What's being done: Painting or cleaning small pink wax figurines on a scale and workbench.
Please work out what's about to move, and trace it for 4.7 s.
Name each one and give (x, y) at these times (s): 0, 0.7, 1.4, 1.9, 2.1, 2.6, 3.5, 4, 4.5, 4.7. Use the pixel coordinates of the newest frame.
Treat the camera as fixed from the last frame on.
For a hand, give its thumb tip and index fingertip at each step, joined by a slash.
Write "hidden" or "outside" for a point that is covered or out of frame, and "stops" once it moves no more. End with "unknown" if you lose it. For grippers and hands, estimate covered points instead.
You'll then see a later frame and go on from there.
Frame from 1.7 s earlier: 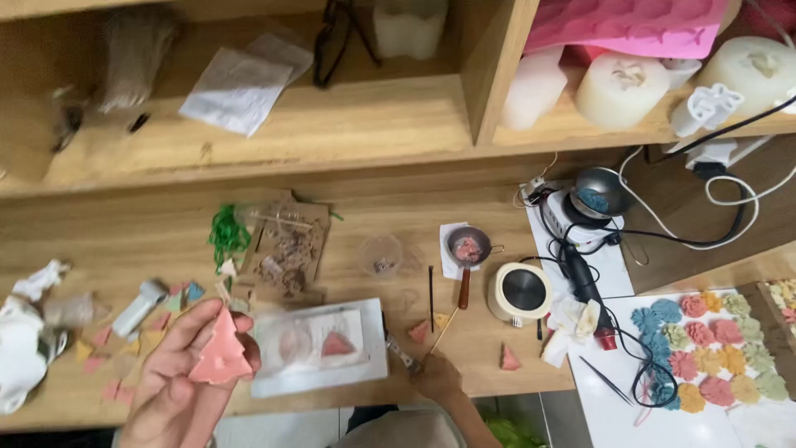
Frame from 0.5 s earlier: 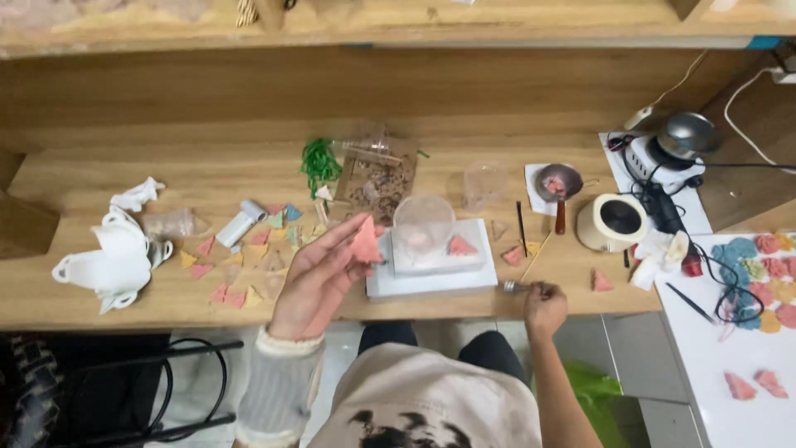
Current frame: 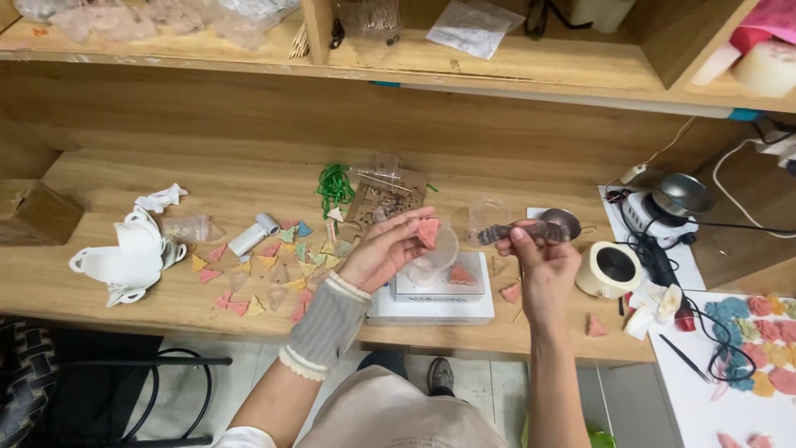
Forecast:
metal fork: (517, 231) (470, 217) (465, 219) (462, 220) (475, 218) (465, 220) (466, 219) (468, 217) (463, 221) (461, 223)
left hand: (412, 222)/(431, 211) (431, 225)/(444, 215) (428, 227)/(437, 217) (424, 228)/(432, 219) (415, 223)/(427, 212) (431, 235)/(432, 210) (429, 241)/(434, 216) (424, 211)/(441, 212) (422, 217)/(435, 216) (421, 218)/(433, 217)
right hand: (517, 232)/(517, 224) (466, 214)/(466, 213) (462, 212)/(466, 212) (460, 214)/(462, 215) (473, 213)/(474, 213) (463, 216)/(463, 219) (465, 213)/(467, 218) (464, 213)/(464, 214) (462, 216)/(464, 219) (461, 218)/(464, 219)

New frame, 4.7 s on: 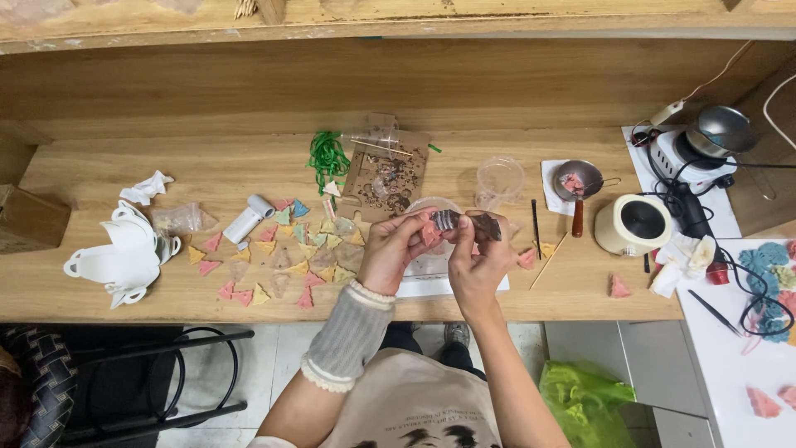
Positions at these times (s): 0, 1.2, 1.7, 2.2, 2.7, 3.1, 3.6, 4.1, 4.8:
pink tree-shaped wax figurine: (429, 229) (431, 230) (433, 228) (437, 221) (433, 218) (426, 206) (430, 210) (440, 222) (438, 226)
metal fork: (465, 223) (482, 221) (487, 217) (488, 215) (479, 216) (465, 228) (473, 229) (490, 215) (478, 229)
left hand: (419, 217)/(432, 213) (419, 219)/(432, 211) (415, 218)/(434, 213) (436, 235)/(442, 209) (421, 196)/(449, 206) (395, 177)/(438, 210) (413, 182)/(446, 209) (407, 173)/(451, 229) (416, 172)/(453, 218)
right hand: (464, 217)/(468, 218) (478, 216)/(475, 217) (482, 213)/(479, 215) (485, 211)/(485, 215) (475, 214)/(471, 212) (459, 223)/(462, 225) (471, 222)/(473, 227) (489, 210)/(491, 208) (475, 223)/(477, 219)

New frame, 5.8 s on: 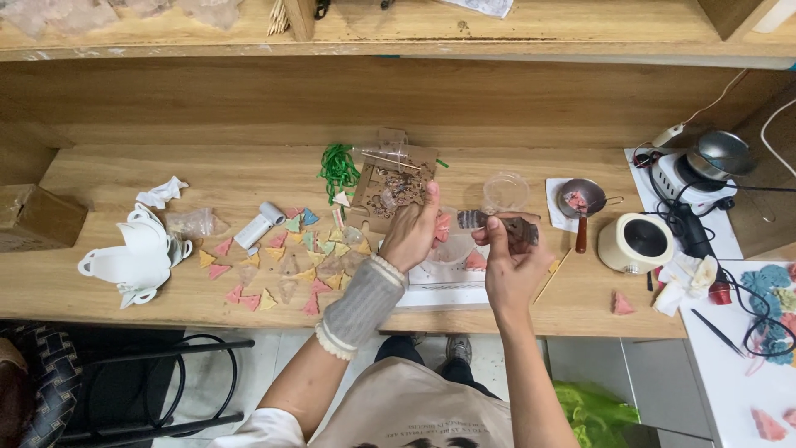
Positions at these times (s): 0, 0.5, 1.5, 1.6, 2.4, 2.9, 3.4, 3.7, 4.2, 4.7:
pink tree-shaped wax figurine: (442, 227) (444, 225) (448, 221) (449, 221) (449, 228) (449, 228) (451, 225) (454, 228) (448, 225) (433, 208)
left hand: (427, 182)/(439, 241) (442, 201)/(445, 237) (445, 199)/(457, 226) (447, 203)/(458, 221) (445, 227)/(461, 214) (444, 230)/(458, 214) (448, 236)/(458, 218) (450, 239)/(462, 222) (442, 228)/(455, 209) (429, 212)/(434, 190)
right hand: (494, 218)/(493, 220) (477, 222)/(477, 225) (499, 215)/(496, 219) (499, 215)/(495, 219) (486, 219)/(483, 221) (488, 221)/(486, 222) (501, 218)/(497, 220) (499, 217)/(495, 219) (480, 223)/(478, 223) (499, 218)/(507, 209)

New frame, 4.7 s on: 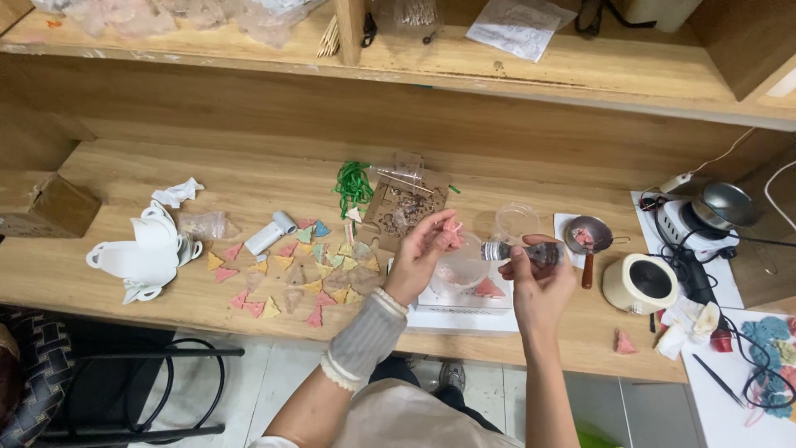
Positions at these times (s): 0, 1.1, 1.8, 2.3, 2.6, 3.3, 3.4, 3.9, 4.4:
pink tree-shaped wax figurine: (453, 231) (467, 238) (463, 247) (464, 242) (374, 235) (158, 289) (144, 293) (165, 322) (176, 309)
metal fork: (519, 251) (517, 236) (511, 278) (544, 340) (522, 334) (509, 320) stops
white handheld fan: (270, 233) (270, 233) (270, 233) (270, 233) (270, 233) (270, 233) (270, 233) (265, 223) (268, 217)
left hand: (449, 235)/(454, 214) (471, 243)/(477, 220) (467, 253)/(469, 233) (451, 231)/(465, 220) (349, 224)/(372, 213) (126, 293)/(151, 273) (114, 298)/(140, 278) (142, 329)/(163, 311) (154, 317)/(174, 300)
right hand: (518, 247)/(526, 240) (526, 227)/(512, 217) (522, 275)/(521, 273) (548, 354)/(548, 348) (522, 354)/(526, 337) (277, 285)/(287, 283) (283, 253)/(265, 241) (279, 223)/(271, 211) (280, 216)/(269, 208)

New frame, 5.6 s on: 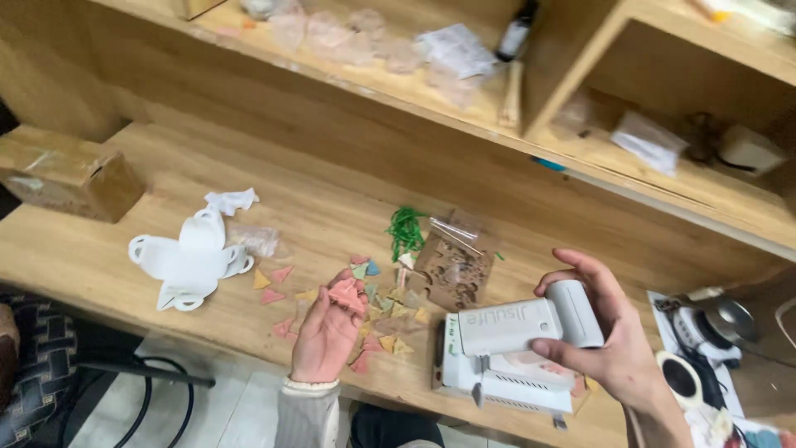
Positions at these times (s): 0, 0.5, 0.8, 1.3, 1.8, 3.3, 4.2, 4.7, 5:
pink tree-shaped wax figurine: (347, 295) (530, 331) (659, 313) (741, 351) (718, 348) (592, 311) (578, 293) (558, 280) (560, 279)
white handheld fan: (529, 321) outside (788, 430) outside outside (764, 359) outside outside outside
left hand: (318, 291)/(346, 272) (503, 320)/(533, 307) (645, 311)/(639, 283) (730, 344)/(724, 323) (699, 339)/(699, 321) (575, 296)/(588, 292) (565, 275)/(577, 273) (547, 267)/(552, 263) (550, 265)/(556, 264)
right hand: (534, 346)/(559, 255) outside outside outside outside outside/(710, 315) outside outside (758, 172)/(753, 146)

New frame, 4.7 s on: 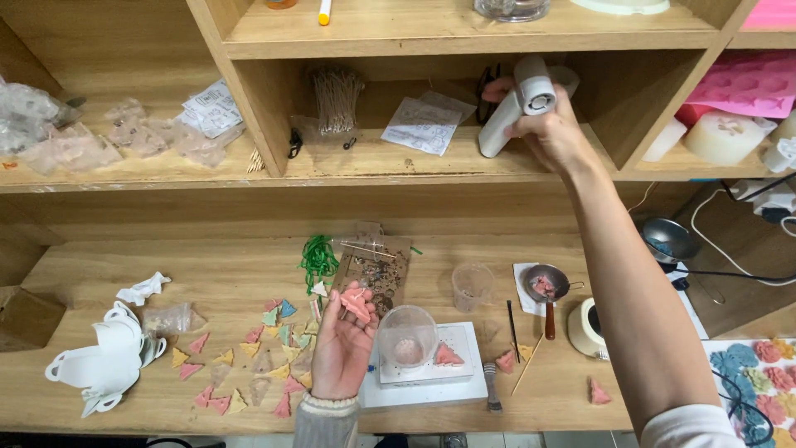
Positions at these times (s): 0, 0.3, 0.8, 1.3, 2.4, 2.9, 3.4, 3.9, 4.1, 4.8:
pink tree-shaped wax figurine: (356, 302) (361, 299) (366, 304) (375, 326) (410, 316) (404, 313) (401, 314) (401, 314) (405, 313) (397, 315)
white handheld fan: (514, 107) (485, 107) (484, 116) (459, 148) stops
thin wooden skewer: (527, 363) (527, 363) (527, 363) (527, 363) (532, 370) (528, 358) (528, 358) (548, 353) (530, 329) (434, 338)
left hand: (331, 296)/(352, 285) (337, 293)/(360, 282) (341, 296)/(366, 284) (349, 319)/(373, 301) (413, 331)/(417, 306) (403, 330)/(408, 296) (401, 330)/(404, 298) (399, 328)/(403, 295) (406, 331)/(407, 293) (402, 337)/(396, 285)
right hand: (519, 132)/(508, 74) (484, 124)/(476, 98) (481, 148)/(485, 97) (521, 332)/(525, 320) (533, 378)/(542, 381) (496, 389)/(504, 408) (524, 374)/(541, 376) (530, 364)/(532, 371) (503, 332)/(498, 333) (440, 351)/(457, 355)

